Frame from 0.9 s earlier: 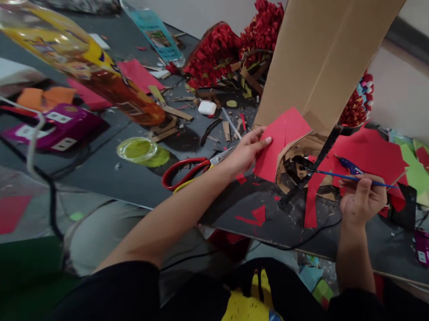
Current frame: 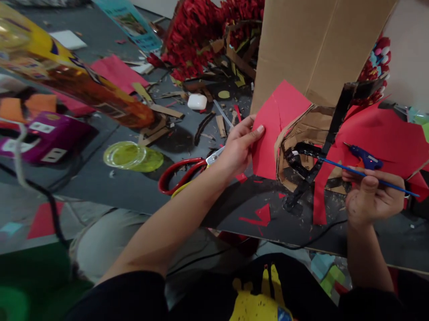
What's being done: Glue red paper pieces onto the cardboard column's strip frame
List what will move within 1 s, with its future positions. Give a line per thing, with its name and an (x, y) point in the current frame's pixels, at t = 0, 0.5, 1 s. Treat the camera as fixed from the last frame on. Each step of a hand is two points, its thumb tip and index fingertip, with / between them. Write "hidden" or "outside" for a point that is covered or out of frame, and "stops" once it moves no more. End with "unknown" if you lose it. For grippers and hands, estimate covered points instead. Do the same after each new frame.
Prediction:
blue paintbrush: (359, 173) (353, 179) (351, 181)
right hand: (365, 175)/(365, 174) (348, 180)/(355, 175) (346, 182)/(353, 175)

